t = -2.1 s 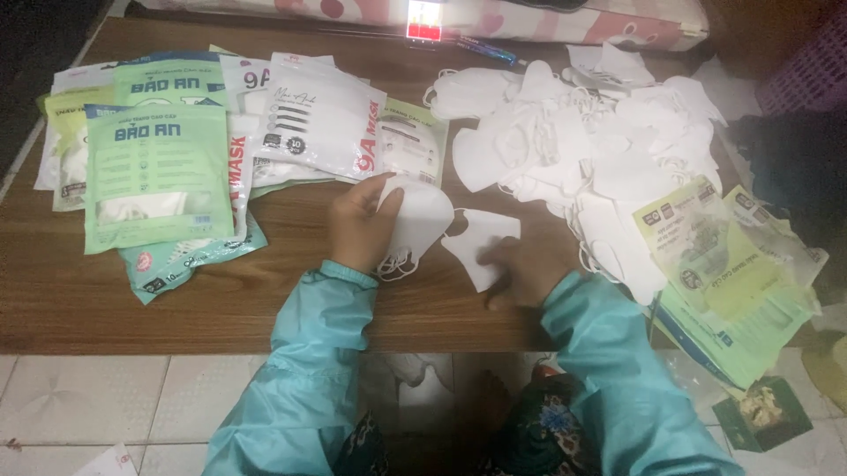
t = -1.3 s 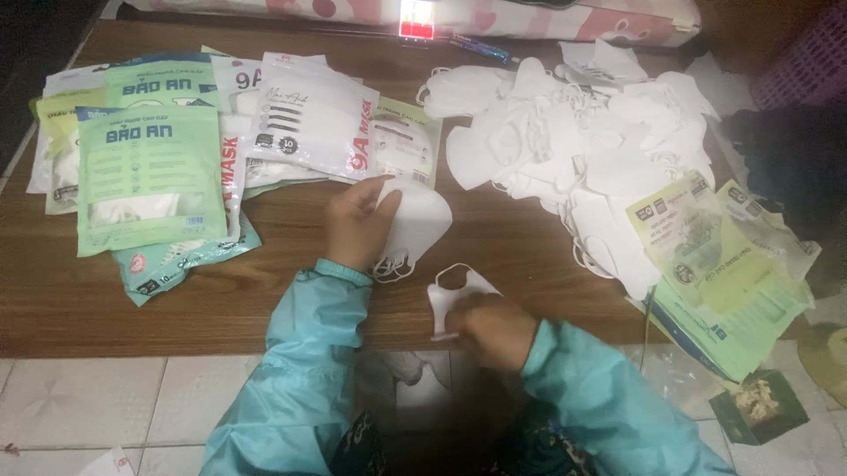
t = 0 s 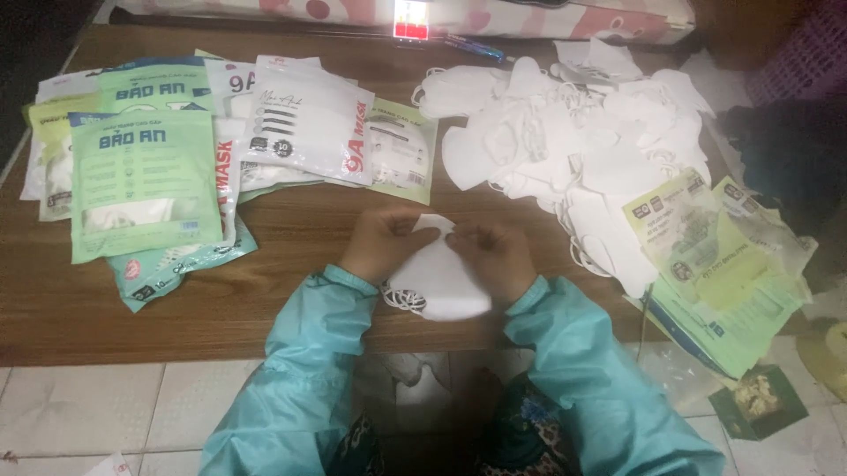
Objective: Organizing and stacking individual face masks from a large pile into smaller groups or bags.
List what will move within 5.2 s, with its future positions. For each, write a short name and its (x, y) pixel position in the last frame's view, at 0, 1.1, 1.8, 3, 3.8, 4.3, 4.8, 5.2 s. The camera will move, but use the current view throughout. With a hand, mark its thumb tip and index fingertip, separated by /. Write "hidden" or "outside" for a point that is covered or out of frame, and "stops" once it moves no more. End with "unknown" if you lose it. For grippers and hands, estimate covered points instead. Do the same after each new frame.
stack of white face masks: (429, 274) (387, 202) (379, 198) (393, 219) (407, 229) (390, 203) (412, 213) (428, 214)
white face mask: hidden hidden (481, 180) (471, 179) (424, 211) hidden hidden hidden
left hand: (433, 233)/(432, 216) (349, 176)/(338, 168) (338, 173)/(328, 165) (368, 189)/(355, 183) (400, 176)/(391, 194) (345, 183)/(335, 162) (375, 180)/(375, 191) (397, 182)/(413, 184)
right hand: (458, 243)/(458, 235) (513, 204)/(514, 204) (467, 206)/(472, 200) (478, 186)/(498, 170) (418, 241)/(412, 207) (475, 217)/(458, 158) (442, 237)/(445, 197) (436, 240)/(439, 213)

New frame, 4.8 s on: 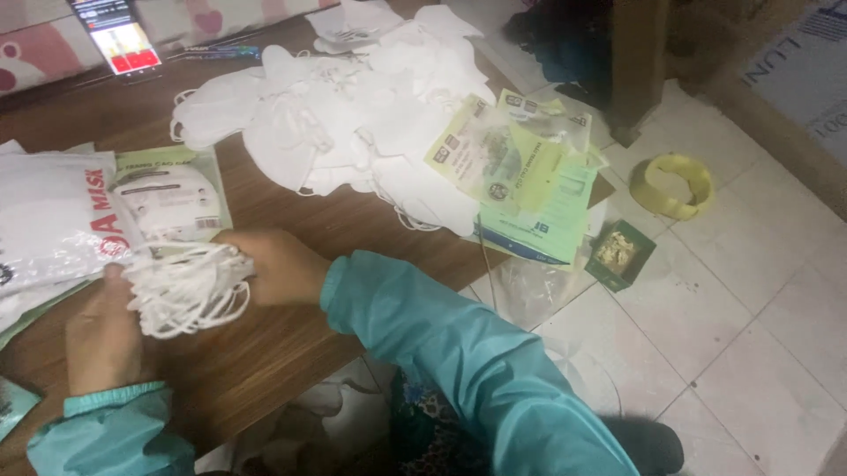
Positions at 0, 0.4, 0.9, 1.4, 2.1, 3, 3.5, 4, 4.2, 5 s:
stack of white face masks: (185, 284) (205, 276) (215, 277) (217, 286) (156, 279) (162, 277) (160, 278) (167, 276) stops
left hand: (112, 273)/(134, 280) (107, 276)/(163, 255) (197, 322)/(173, 258) (254, 295)/(226, 290) (81, 271)/(104, 266) (103, 269)/(132, 260) (95, 271)/(126, 258) (101, 269)/(127, 260) (107, 267)/(132, 260) (112, 266)/(134, 257)
right hand: (233, 293)/(207, 252) (238, 294)/(231, 262) (260, 311)/(238, 279) (231, 298)/(217, 269) (197, 246)/(184, 216) (192, 253)/(185, 250) (192, 261)/(180, 240) (191, 254)/(179, 211) (195, 245)/(183, 240) (196, 246)/(187, 235)

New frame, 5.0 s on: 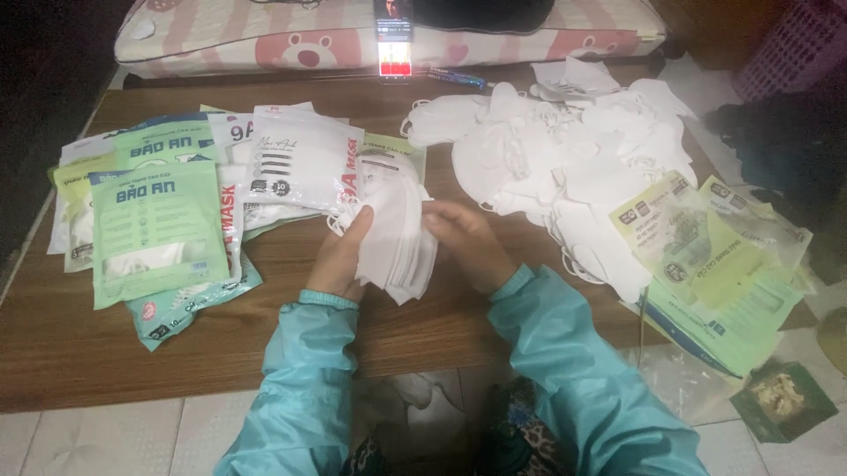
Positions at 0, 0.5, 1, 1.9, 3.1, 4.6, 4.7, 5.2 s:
stack of white face masks: (394, 234) (395, 235) (398, 235) (399, 237) (402, 238) (421, 197) (417, 203) (356, 191)
left hand: (365, 209)/(369, 208) (366, 210)/(369, 210) (368, 208)/(370, 211) (368, 209)/(372, 211) (369, 211)/(371, 215) (432, 237)/(402, 228) (424, 241)/(397, 226) (346, 204)/(338, 199)
right hand: (428, 217)/(418, 206) (422, 223)/(420, 194) (431, 213)/(425, 192) (427, 218)/(423, 185) (425, 217)/(423, 185) (430, 214)/(455, 187) (433, 217)/(448, 198) (400, 291)/(396, 259)

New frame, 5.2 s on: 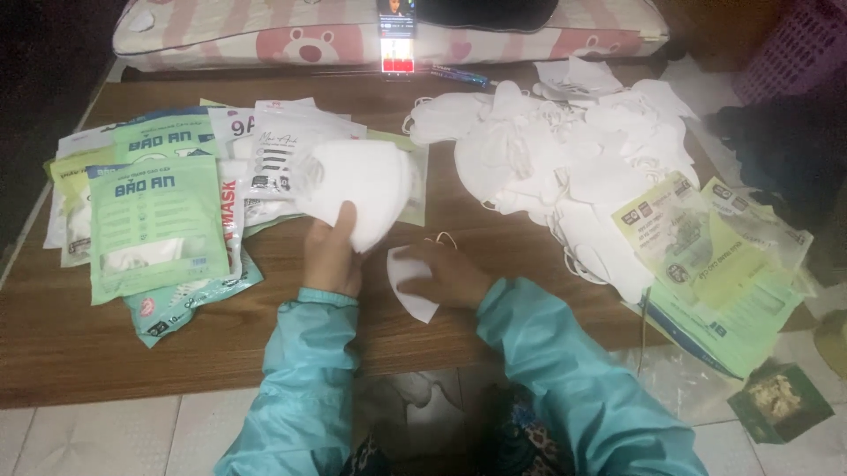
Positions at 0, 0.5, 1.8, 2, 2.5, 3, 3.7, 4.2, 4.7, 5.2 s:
stack of white face masks: (357, 188) (352, 191) (350, 186) (349, 187) (338, 180) (400, 201) (496, 204) (492, 223) (459, 248) (465, 274)
white face mask: (416, 279) (466, 247) (474, 256) (474, 256) (474, 256) (474, 256) (474, 256) (474, 256) hidden hidden
yellow-green clear mask bag: (680, 242) (680, 242) (691, 247) (694, 251) (582, 178) (414, 273) (398, 239) (391, 239) (385, 238) (403, 229)
left hand: (348, 200)/(339, 196) (350, 195)/(334, 192) (346, 193)/(337, 193) (345, 193)/(335, 191) (335, 191)/(321, 194) (393, 214)/(379, 208) (482, 279)/(456, 239) (442, 264)/(436, 244) (432, 243)/(429, 239) (429, 241)/(421, 243)
right hand: (402, 288)/(397, 257) (478, 212)/(494, 236) (619, 223)/(632, 215) (637, 221)/(637, 223) (567, 183)/(565, 180) (434, 206)/(413, 207) (516, 190)/(534, 184) (511, 199)/(514, 183) (475, 234)/(464, 216) (454, 249)/(454, 220)

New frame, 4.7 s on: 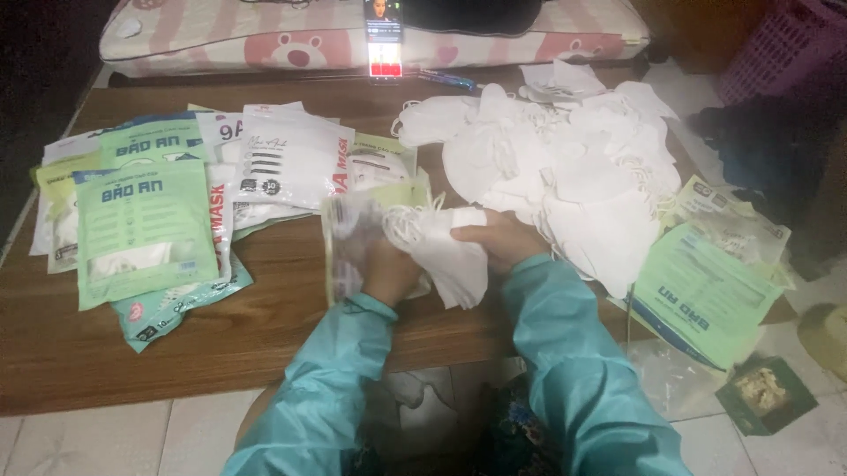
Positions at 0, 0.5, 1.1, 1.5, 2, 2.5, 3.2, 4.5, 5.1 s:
stack of white face masks: (447, 249) (452, 274) (439, 262) (406, 258) (432, 269) (415, 270) (159, 158) (159, 196) (159, 196)
white face mask: hidden hidden hidden hidden hidden hidden (453, 246) (409, 226) (372, 218)
yellow-green clear mask bag: (371, 238) (387, 228) (374, 227) (403, 251) (451, 281) (444, 276) (156, 151) (160, 195) (160, 195)
left hand: (420, 244)/(418, 240) (417, 242)/(409, 244) (415, 244)/(418, 225) (486, 305)/(471, 269) (397, 226)/(365, 208) (411, 265)/(398, 236) (161, 219)/(168, 166) (399, 240)/(388, 234) (360, 212)/(363, 210)
right hand: (462, 234)/(452, 217) (441, 250)/(441, 221) (417, 229)/(441, 207) (448, 235)/(445, 225) (442, 232)/(449, 227) (436, 222)/(459, 221) (465, 226)/(461, 207) (416, 227)/(426, 217) (562, 209)/(567, 208)

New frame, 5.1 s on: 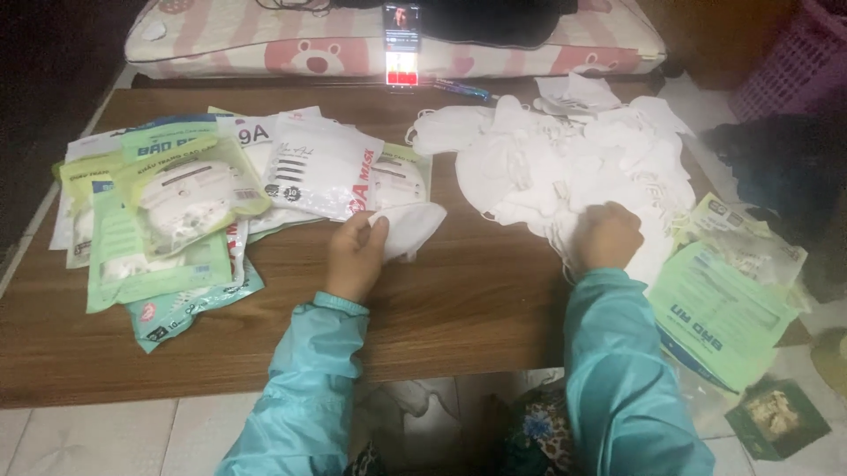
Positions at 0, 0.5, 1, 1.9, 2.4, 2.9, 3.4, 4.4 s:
white face mask: (408, 227) (396, 226) (395, 229) (402, 238) (404, 241) (414, 242) (385, 232) (381, 225)
white face mask: (602, 205) (484, 234) (479, 255) (471, 297) (454, 228) (437, 237) (388, 230) (385, 222)
white face mask: hidden hidden hidden hidden hidden hidden (505, 201) (480, 211)
left hand: (384, 219)/(386, 217) (361, 213)/(367, 215) (362, 211)/(367, 204) (373, 219)/(376, 211) (381, 216)/(380, 212) (385, 216)/(393, 215) (350, 211)/(354, 205) (348, 207)/(352, 200)
right hand: (584, 221)/(588, 220) (496, 228)/(495, 229) (483, 288)/(483, 258) (463, 276)/(467, 256) (466, 214)/(475, 211) (439, 222)/(444, 219) (489, 226)/(487, 217) (479, 231)/(492, 235)

